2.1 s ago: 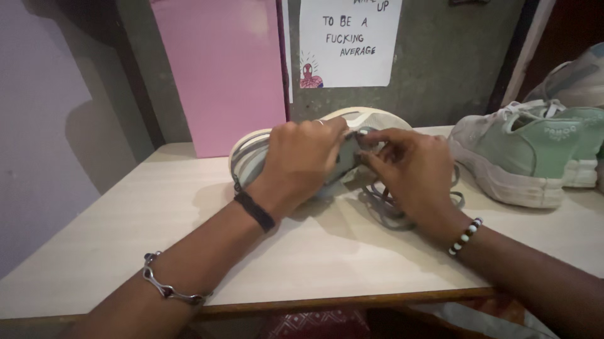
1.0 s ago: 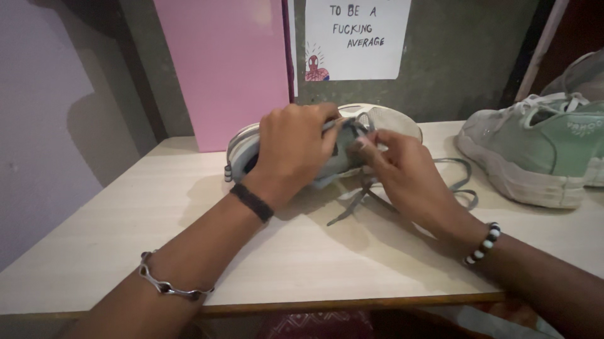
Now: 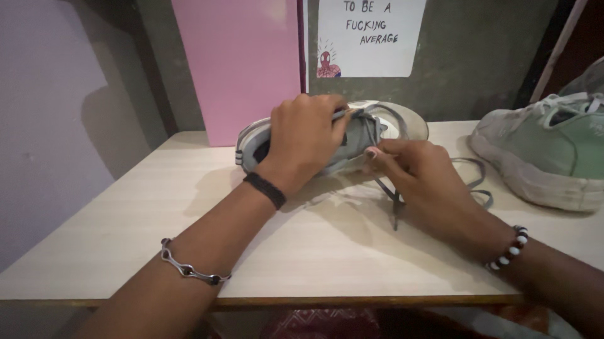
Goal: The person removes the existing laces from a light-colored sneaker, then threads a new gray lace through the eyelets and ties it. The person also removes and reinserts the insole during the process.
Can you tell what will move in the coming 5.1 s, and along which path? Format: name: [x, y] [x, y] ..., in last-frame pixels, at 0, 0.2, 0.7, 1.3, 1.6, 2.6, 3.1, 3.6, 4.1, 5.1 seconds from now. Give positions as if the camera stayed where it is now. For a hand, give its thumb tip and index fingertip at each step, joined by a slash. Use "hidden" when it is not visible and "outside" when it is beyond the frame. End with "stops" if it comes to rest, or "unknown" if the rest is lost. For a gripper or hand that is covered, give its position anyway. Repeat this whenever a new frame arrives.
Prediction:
gray shoelace: [387, 186] [386, 184] [379, 180] [390, 188] [386, 189] [380, 165] [393, 187] stops
left hand: [351, 114]/[342, 109] [350, 113]/[343, 110] [348, 115]/[341, 111] [356, 129]/[349, 124] [356, 128]/[350, 122] [350, 122]/[345, 114] [356, 126]/[368, 116] [354, 130]/[367, 121] [356, 122]/[365, 120] [367, 135]/[369, 128]
right hand: [375, 155]/[369, 165] [357, 185]/[356, 184] [384, 164]/[399, 190] [377, 151]/[389, 137] [379, 158]/[379, 145] [365, 178]/[391, 200] [382, 149]/[394, 145] [375, 143]/[384, 145] [382, 141]/[385, 139] [375, 152]/[380, 153]

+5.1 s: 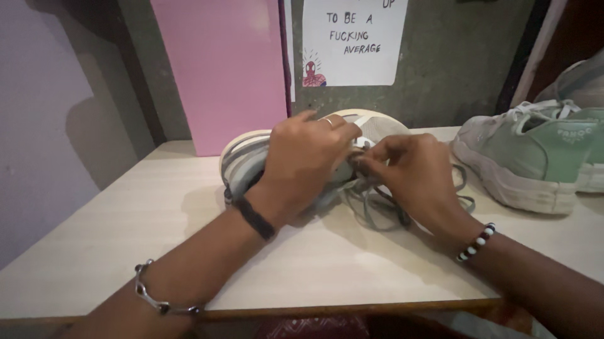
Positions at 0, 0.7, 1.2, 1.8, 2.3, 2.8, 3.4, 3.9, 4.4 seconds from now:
gray shoelace: [379, 201] [379, 206] [377, 222] [380, 216] [380, 212] [383, 210] [401, 191] [407, 189] [391, 193]
left hand: [349, 145]/[351, 139] [351, 142]/[347, 144] [338, 135]/[340, 129] [341, 166]/[340, 160] [349, 163]/[345, 165] [335, 151]/[344, 151] [328, 153]/[339, 152] [338, 161]/[340, 153] [339, 164]/[356, 158]
right hand: [358, 162]/[364, 163] [358, 172]/[358, 176] [354, 204]/[357, 205] [362, 187]/[370, 183] [363, 177]/[363, 167] [383, 155]/[372, 168] [468, 104]/[462, 84] [427, 139]/[428, 143] [383, 173]/[386, 169]

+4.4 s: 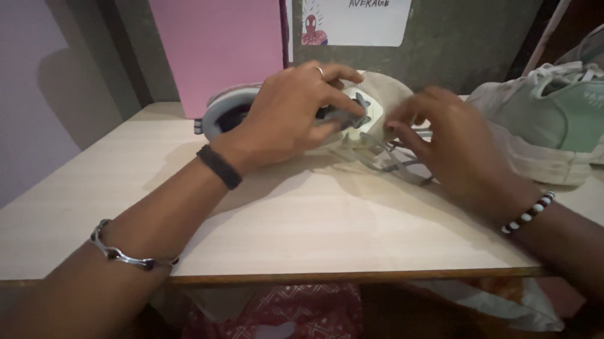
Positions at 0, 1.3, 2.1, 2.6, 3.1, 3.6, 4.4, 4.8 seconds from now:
gray shoelace: [396, 158] [386, 168] [383, 151] [368, 139] [387, 152] stops
left hand: [341, 124]/[360, 117] [333, 142]/[327, 141] [337, 150]/[330, 147] [336, 141]/[334, 144] [333, 138]/[328, 139] [335, 140]/[328, 143] [332, 137]/[328, 140] [340, 144]/[329, 141]
right hand: [390, 135]/[392, 131] [357, 139]/[364, 140] [400, 73]/[389, 83] [352, 145]/[345, 139] [403, 101]/[398, 90] [423, 80]/[389, 102] [417, 72]/[430, 83] [384, 108]/[369, 77]

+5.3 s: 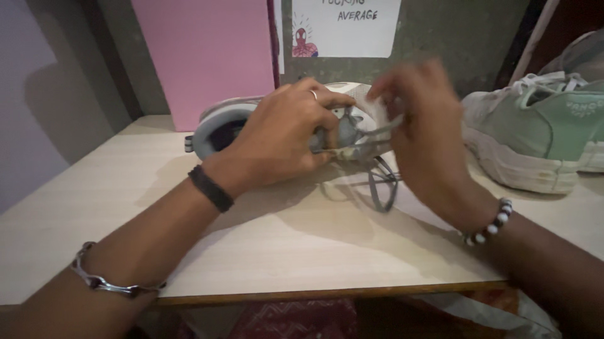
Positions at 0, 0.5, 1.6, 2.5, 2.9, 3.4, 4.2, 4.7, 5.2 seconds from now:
gray shoelace: [379, 169] [370, 168] [378, 166] [367, 169] [380, 166] [372, 181] [381, 169] [376, 182] [370, 183]
left hand: [329, 158]/[324, 155] [332, 154]/[335, 139] [330, 154]/[326, 155] [328, 156]/[321, 155] [330, 149]/[326, 150] [326, 156]/[323, 152] [331, 155]/[326, 154] [340, 175]/[325, 156] [333, 166]/[322, 158]
right hand: [403, 113]/[377, 94] [360, 156]/[358, 139] [425, 84]/[412, 90] [358, 156]/[352, 159] [451, 74]/[444, 88] [360, 151]/[367, 131] [433, 75]/[419, 88] [361, 156]/[345, 143] [353, 142]/[352, 131]

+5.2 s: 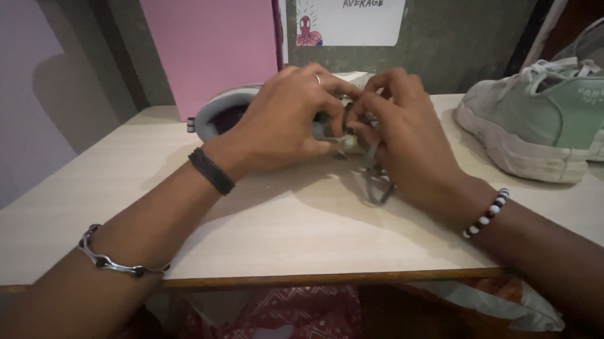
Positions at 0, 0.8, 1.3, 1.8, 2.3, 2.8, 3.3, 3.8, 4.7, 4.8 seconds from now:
white and gray sneaker: [308, 113] [307, 112] [307, 108] [312, 106] [313, 106] [319, 107] [317, 114] [313, 109] [307, 114] [307, 115]
gray shoelace: [375, 169] [384, 157] [387, 154] [374, 152] [368, 180] [357, 175] [358, 178] [350, 178] [357, 175] [361, 178]
left hand: [337, 152]/[326, 144] [341, 113]/[336, 111] [345, 128]/[358, 124] [333, 81]/[338, 69] [327, 89]/[346, 68] [327, 98]/[327, 71] [344, 98]/[323, 91] [338, 78]/[314, 88] [336, 91]/[311, 91] [341, 93]/[311, 91]
right hand: [358, 128]/[357, 117] [397, 108]/[387, 93] [384, 107]/[398, 86] [379, 191]/[358, 96] [399, 107]/[392, 102] [376, 128]/[370, 104] [376, 118]/[379, 109] [355, 134]/[361, 94] [349, 117]/[368, 100] [353, 116]/[367, 105]

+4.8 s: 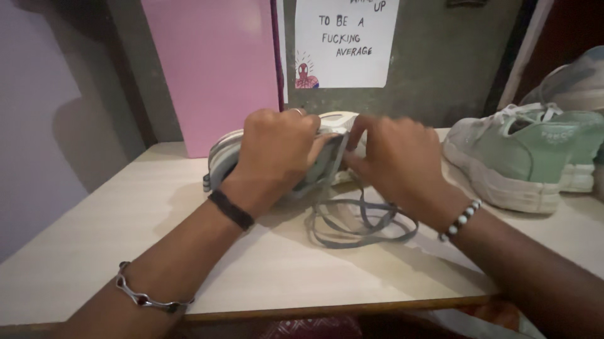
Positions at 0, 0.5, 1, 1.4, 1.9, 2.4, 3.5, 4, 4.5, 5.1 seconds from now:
gray shoelace: [354, 212] [349, 213] [354, 213] [359, 217] [355, 221] [355, 216] [361, 216] [355, 217] [357, 221] [349, 201]
left hand: [334, 138]/[308, 135] [333, 142]/[306, 135] [331, 139]/[307, 133] [327, 128]/[307, 127] [332, 134]/[327, 128] [327, 128]/[319, 129] [331, 126]/[327, 126] [332, 127]/[322, 128] [335, 131]/[326, 130] [331, 121]/[321, 120]
right hand: [345, 156]/[357, 146] [345, 152]/[355, 145] [355, 152]/[355, 148] [357, 161]/[350, 151] [348, 158]/[352, 165] [364, 142]/[354, 164] [376, 152]/[377, 165] [355, 172]/[353, 186] [370, 170]/[355, 180] [356, 199]/[362, 204]

